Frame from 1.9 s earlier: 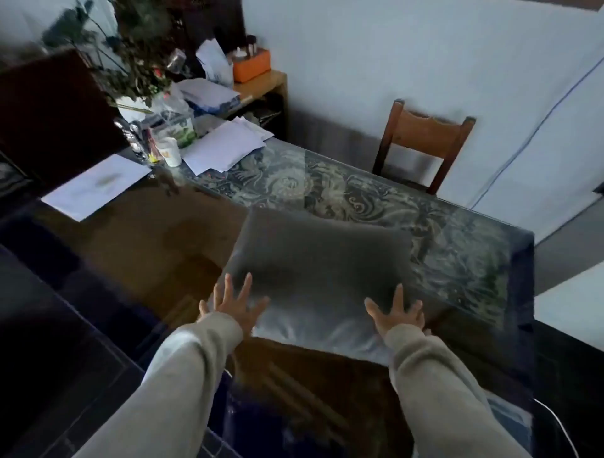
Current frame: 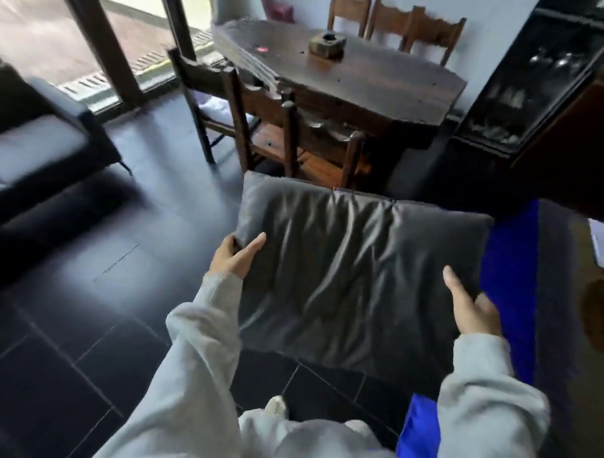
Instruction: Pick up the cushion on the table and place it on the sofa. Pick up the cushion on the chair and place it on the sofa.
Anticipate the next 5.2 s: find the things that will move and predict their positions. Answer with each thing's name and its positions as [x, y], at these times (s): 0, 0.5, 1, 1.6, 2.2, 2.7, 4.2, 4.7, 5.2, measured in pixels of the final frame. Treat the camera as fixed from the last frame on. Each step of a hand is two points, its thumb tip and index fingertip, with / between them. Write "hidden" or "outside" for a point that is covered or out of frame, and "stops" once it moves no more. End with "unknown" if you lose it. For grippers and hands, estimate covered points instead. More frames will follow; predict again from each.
large dark gray cushion: [357, 283] [236, 190] [142, 118] outside outside outside outside outside hidden

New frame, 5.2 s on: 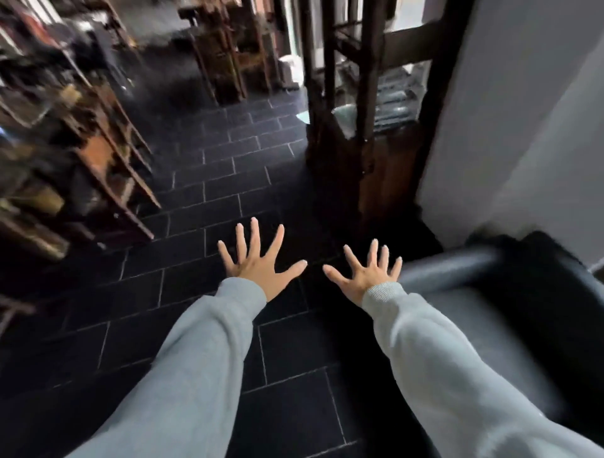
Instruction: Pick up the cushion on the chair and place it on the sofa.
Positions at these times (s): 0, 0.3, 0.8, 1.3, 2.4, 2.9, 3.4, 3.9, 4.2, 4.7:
left hand: [305, 261]/[281, 225] [131, 252]/[98, 231] [22, 219]/outside outside outside outside outside outside outside outside
right hand: [324, 265]/[347, 246] [155, 242]/[184, 213] [47, 219]/[66, 201] outside outside outside outside outside outside outside/[26, 154]

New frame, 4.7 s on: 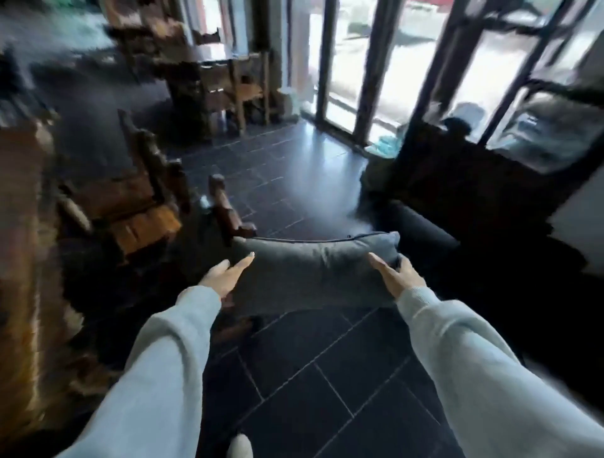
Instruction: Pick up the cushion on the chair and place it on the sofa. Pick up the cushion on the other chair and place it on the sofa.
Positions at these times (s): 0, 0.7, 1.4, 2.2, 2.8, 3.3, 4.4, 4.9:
small oblong gray cushion: [313, 274] outside outside outside outside outside outside hidden
left hand: [254, 252]/[238, 262] outside outside outside outside outside unknown
right hand: [369, 249]/[393, 253] outside outside outside outside outside unknown

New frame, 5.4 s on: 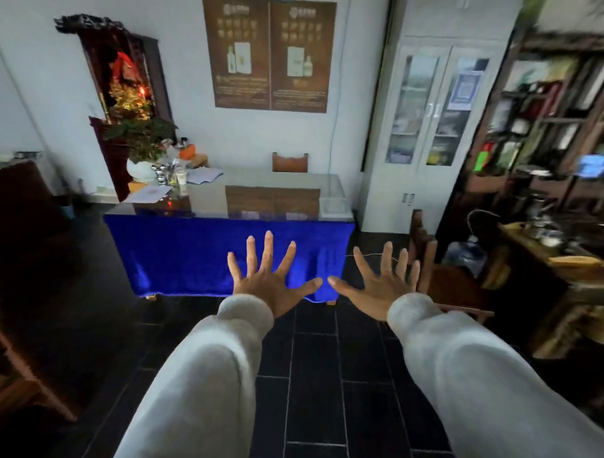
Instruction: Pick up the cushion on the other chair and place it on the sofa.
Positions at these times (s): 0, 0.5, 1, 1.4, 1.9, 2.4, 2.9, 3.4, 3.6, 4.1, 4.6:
left hand: [321, 279]/[293, 242] [476, 252]/[449, 227] [595, 251]/[569, 233] outside outside outside outside outside outside outside outside
right hand: [330, 278]/[355, 245] [478, 250]/[504, 242] [593, 248]/outside outside outside outside outside outside outside outside outside

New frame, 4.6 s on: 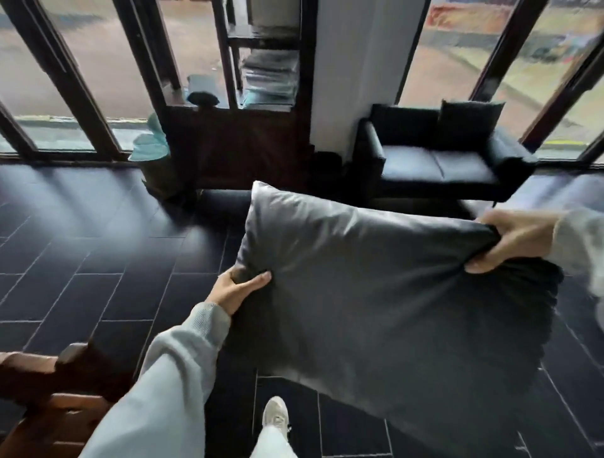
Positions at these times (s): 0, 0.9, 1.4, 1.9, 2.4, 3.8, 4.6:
large dark gray cushion: [392, 307] [464, 149] [486, 104] [472, 93] [457, 80] [414, 110] [420, 98]
left hand: [272, 278]/[267, 270] [407, 124]/[404, 128] [441, 92]/[430, 98] [441, 83]/[429, 87] [431, 70]/[416, 79] [398, 103]/[383, 107] [465, 59]/[460, 53]
right hand: [477, 273]/[461, 264] [542, 143]/[540, 151] [541, 92]/[547, 98] [514, 79]/[515, 89] [490, 63]/[496, 71] [434, 104]/[441, 111] [467, 59]/[480, 57]

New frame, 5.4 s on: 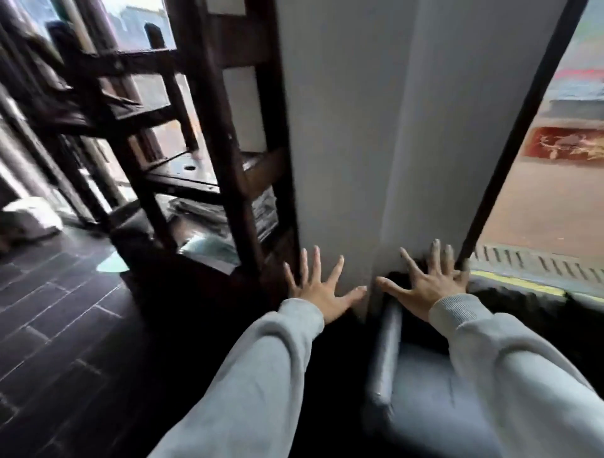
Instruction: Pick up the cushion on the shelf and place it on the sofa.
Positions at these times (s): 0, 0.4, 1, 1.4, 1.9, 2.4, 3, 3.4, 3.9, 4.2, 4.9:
small oblong gray cushion: hidden [151, 218] [151, 218] [151, 218] [151, 218] [139, 218] [112, 232] [101, 269] [118, 352] [189, 417] outside
left hand: [365, 289]/[339, 256] [123, 291]/[104, 271] [59, 254]/[45, 245] [92, 229]/[88, 229] [117, 220]/[115, 219] [120, 217]/[119, 231] [94, 211]/[120, 212] [75, 250]/[113, 236] [98, 304]/[151, 269] [175, 336]/[223, 330] [384, 429]/[387, 408]
right hand: [377, 278]/[400, 246] [154, 283]/[186, 247] [75, 262]/[96, 232] [98, 234]/[117, 216] [125, 217]/[155, 217] [110, 218]/[115, 216] [102, 213]/[127, 208] [69, 244]/[114, 250] [46, 364]/[63, 389] outside outside

